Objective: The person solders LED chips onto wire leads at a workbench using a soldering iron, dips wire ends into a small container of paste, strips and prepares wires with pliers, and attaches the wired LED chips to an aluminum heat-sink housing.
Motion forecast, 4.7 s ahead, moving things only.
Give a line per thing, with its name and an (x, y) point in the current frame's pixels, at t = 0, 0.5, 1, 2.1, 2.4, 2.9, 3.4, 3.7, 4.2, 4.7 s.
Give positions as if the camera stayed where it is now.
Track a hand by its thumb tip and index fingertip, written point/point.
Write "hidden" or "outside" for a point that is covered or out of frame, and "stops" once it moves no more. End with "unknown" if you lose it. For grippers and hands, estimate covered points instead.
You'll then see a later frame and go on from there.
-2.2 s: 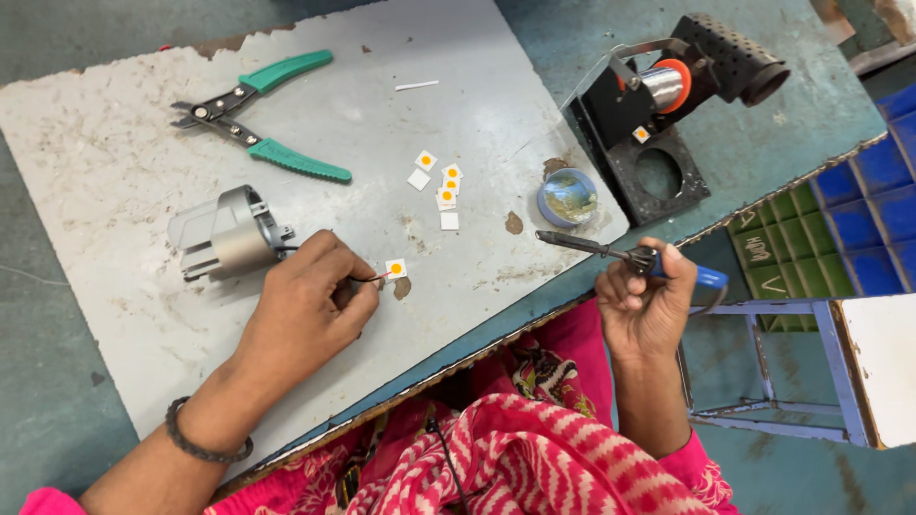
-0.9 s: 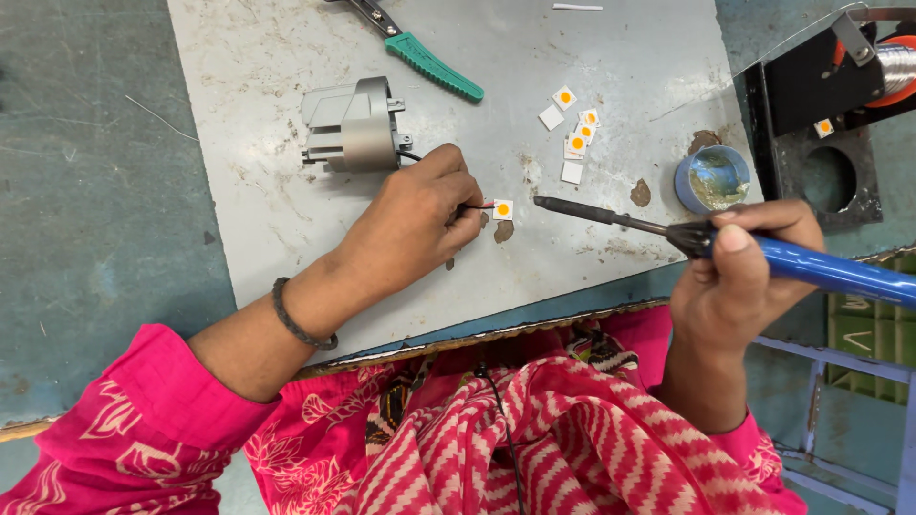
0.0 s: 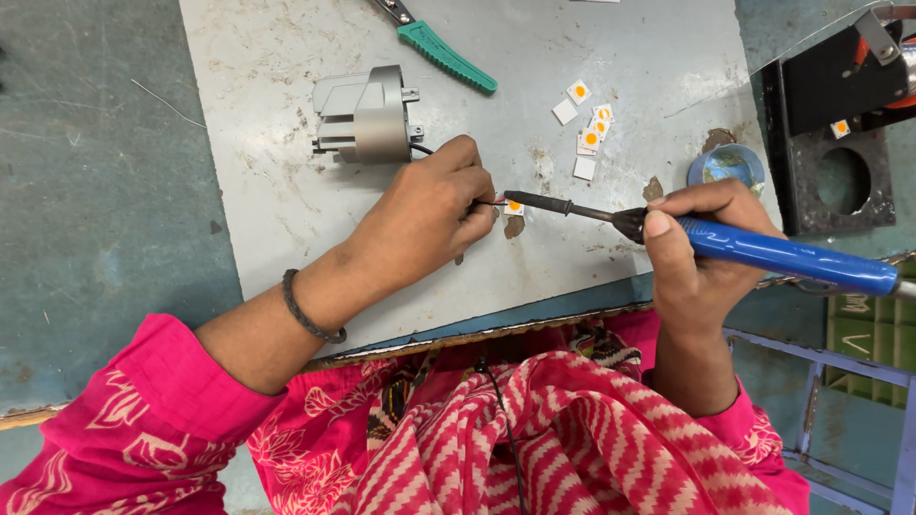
right hand: (657, 212)/(665, 219) (675, 196)/(687, 198) (648, 204)/(657, 215) (643, 212)/(656, 207) (633, 222)/(648, 216) (662, 210)/(675, 206) (635, 218)/(649, 216) (654, 208)/(667, 207) (640, 215)/(656, 207) (643, 214)/(657, 209)

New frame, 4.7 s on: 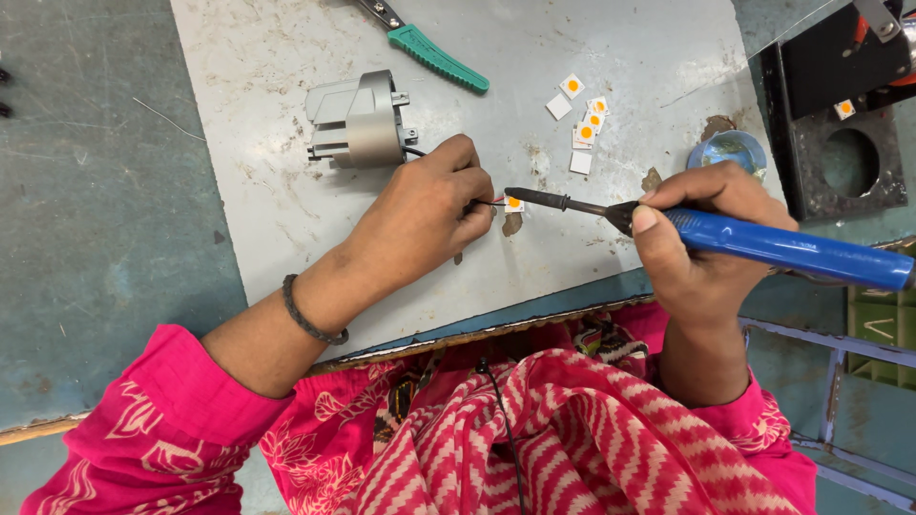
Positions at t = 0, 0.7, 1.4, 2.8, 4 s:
blue soldering iron: (690, 229) (697, 225) (554, 179) (527, 193) (543, 167)
white and yellow LED chip: (514, 203) (514, 203) (507, 200) (501, 206) (490, 218)
left hand: (486, 207)/(483, 201) (486, 207)/(485, 199) (479, 199)/(475, 192) (473, 200)/(481, 187) (473, 219)/(466, 209)
right hand: (643, 206)/(657, 201) (660, 202)/(673, 202) (533, 199)/(533, 164) (501, 218)/(510, 178) (507, 225)/(527, 176)

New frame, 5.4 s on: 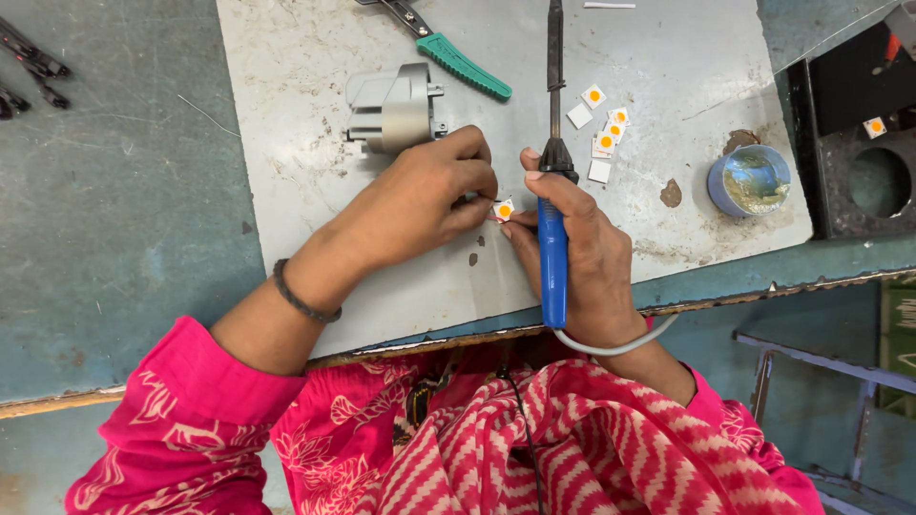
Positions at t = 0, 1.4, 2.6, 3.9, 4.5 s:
blue soldering iron: (554, 172) (546, 161) (535, 170) (544, 169) (714, 242)
white and yellow LED chip: (504, 210) (486, 221) (486, 214) (488, 217) (494, 217)
aluminum heat-sink housing with wire leads: (392, 110) (407, 93) (407, 93) (410, 95) (416, 91)
left hand: (485, 209)/(491, 192) (472, 199)/(466, 192) (467, 214)/(463, 204) (476, 224)/(466, 208) (476, 218)/(467, 208)
right hand: (506, 225)/(539, 177) (496, 222)/(531, 161) (491, 224)/(516, 171) (492, 224)/(528, 171) (736, 250)/(753, 204)

